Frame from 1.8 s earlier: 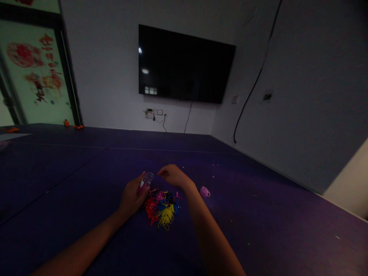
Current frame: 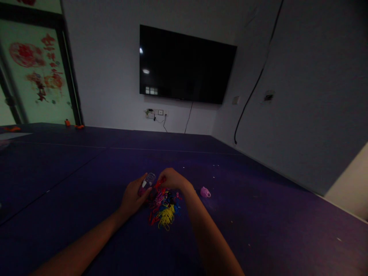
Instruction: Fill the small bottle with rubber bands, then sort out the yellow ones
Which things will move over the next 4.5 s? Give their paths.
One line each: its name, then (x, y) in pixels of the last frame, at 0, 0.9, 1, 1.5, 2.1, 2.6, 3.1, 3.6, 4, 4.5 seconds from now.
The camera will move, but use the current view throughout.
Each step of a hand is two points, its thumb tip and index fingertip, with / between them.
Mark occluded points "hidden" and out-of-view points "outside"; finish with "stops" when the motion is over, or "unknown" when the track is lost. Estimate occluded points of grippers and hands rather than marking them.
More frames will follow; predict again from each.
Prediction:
small bunch of red rubber bands: (159, 184) (160, 177) (160, 177) (160, 174) (144, 195) (142, 193) (142, 192) (143, 194) (144, 194) (145, 197)
small bunch of dark and pink rubber bands: (168, 198) (168, 198) (168, 198) (168, 198) (168, 198) (168, 198) (166, 199) (162, 184) (164, 175) (161, 176)
left hand: (150, 188)/(148, 175) (153, 194)/(154, 180) (153, 193)/(154, 180) (152, 193)/(153, 180) (153, 193)/(153, 180) (150, 190)/(149, 177) (150, 189)/(149, 176) (150, 192)/(151, 178) (150, 191)/(152, 179) (152, 193)/(154, 181)
right hand: (161, 187)/(157, 187) (161, 182)/(154, 180) (160, 182)/(154, 179) (157, 180)/(153, 178) (157, 178)/(152, 177) (162, 181)/(159, 177) (167, 214)/(162, 205) (164, 192)/(159, 188) (163, 180)/(159, 177) (159, 183)/(155, 178)

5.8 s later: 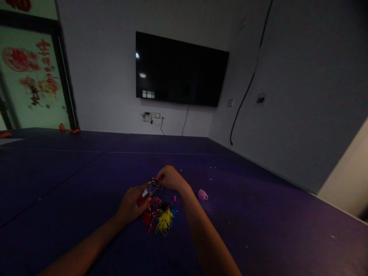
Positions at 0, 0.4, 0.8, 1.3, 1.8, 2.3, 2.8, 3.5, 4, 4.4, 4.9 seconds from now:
small clear plastic bottle: (147, 193) (147, 194) (146, 193) (147, 195) (147, 194) (148, 196) (146, 193) (136, 183) stops
small bunch of dark and pink rubber bands: (154, 183) (154, 184) (154, 184) (154, 184) (154, 184) (153, 188) (148, 189) (134, 188) stops
pile of multicolored rubber bands: (160, 216) (160, 216) (160, 216) (160, 216) (160, 216) (160, 216) (160, 216) (160, 216) (160, 216) (157, 221) (155, 201)
left hand: (149, 197)/(151, 184) (149, 198)/(151, 185) (149, 197)/(150, 184) (149, 198)/(151, 185) (149, 198)/(151, 185) (150, 200)/(152, 186) (149, 198)/(149, 183) (140, 186)/(137, 175) stops
right hand: (159, 184)/(154, 183) (157, 186)/(154, 184) (158, 186)/(152, 186) (158, 186)/(152, 185) (157, 187)/(151, 179) (154, 192)/(148, 186) (154, 190)/(150, 181) (160, 188)/(151, 186) (140, 197)/(138, 195) (138, 209)/(145, 208) (141, 229)/(136, 213)

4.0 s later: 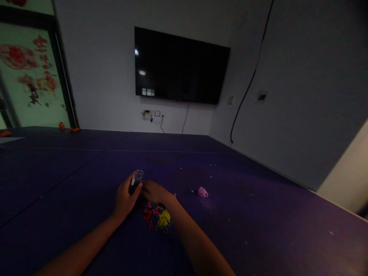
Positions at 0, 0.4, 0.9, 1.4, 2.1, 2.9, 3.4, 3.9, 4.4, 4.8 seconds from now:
small clear plastic bottle: (136, 181) (135, 181) (137, 181) (138, 181) (140, 184) (150, 191) stops
pile of multicolored rubber bands: (158, 216) (158, 218) (155, 199) (156, 201) (147, 201) (164, 183) (164, 180) (161, 181) (159, 182) (156, 184)
left hand: (140, 184)/(136, 174) (139, 183)/(136, 173) (140, 183)/(137, 173) (141, 183)/(138, 174) (144, 187)/(141, 176) (150, 195)/(153, 182) (152, 197)/(154, 184) (153, 198)/(155, 186) (153, 197)/(153, 185) (153, 195)/(152, 184)
right hand: (140, 195)/(138, 192) (139, 207)/(146, 206) (142, 226)/(137, 210) (146, 242)/(138, 221) (148, 203)/(146, 199) (172, 164)/(170, 174) (170, 163)/(168, 174) (167, 162)/(164, 172) (165, 164)/(162, 175) (161, 167)/(158, 177)

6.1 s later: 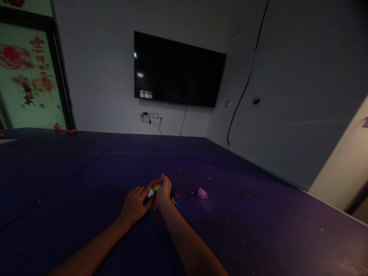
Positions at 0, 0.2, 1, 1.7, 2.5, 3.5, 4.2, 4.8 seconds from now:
right hand: (162, 175)/(161, 180) (161, 177)/(160, 175) (156, 182)/(153, 179) (159, 179)/(158, 181) (155, 177)/(155, 173) (154, 176)/(150, 171) (156, 174)/(148, 174) (160, 172)/(147, 177)

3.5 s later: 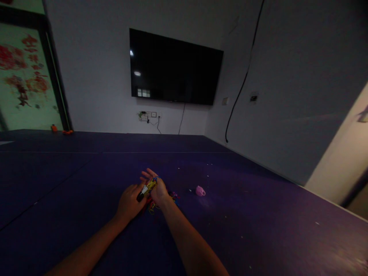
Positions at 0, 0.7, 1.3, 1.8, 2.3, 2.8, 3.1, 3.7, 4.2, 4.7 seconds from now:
pile of multicolored rubber bands: (152, 184) (152, 185) (152, 186) (150, 184) (169, 201) stops
right hand: (152, 175)/(148, 170) (154, 172)/(147, 173) (158, 171)/(145, 176) (151, 175)/(151, 173) (151, 176)/(145, 178) (150, 179)/(146, 175) (150, 180)/(150, 170) (154, 179)/(147, 173) (146, 186)/(143, 173) (153, 179)/(144, 176)

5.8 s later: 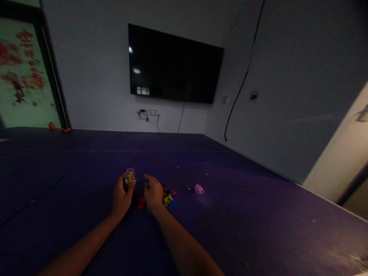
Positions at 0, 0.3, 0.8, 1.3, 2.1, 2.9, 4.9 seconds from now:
small clear plastic bottle: (129, 179) (131, 181) (136, 188) (138, 183) (131, 182) (133, 188) (148, 198)
pile of multicolored rubber bands: (167, 199) (167, 199) (167, 199) (167, 199) (150, 202) (147, 203) (163, 189)
left hand: (134, 180)/(128, 174) (135, 182)/(131, 174) (138, 190)/(141, 180) (139, 187)/(139, 178) (136, 184)/(131, 176) (137, 190)/(134, 181) (142, 202)/(151, 190)
right hand: (147, 183)/(142, 175) (141, 182)/(138, 174) (143, 184)/(135, 189) (155, 179)/(144, 181) (145, 185)/(144, 183) (154, 187)/(151, 188) (167, 178)/(165, 186)

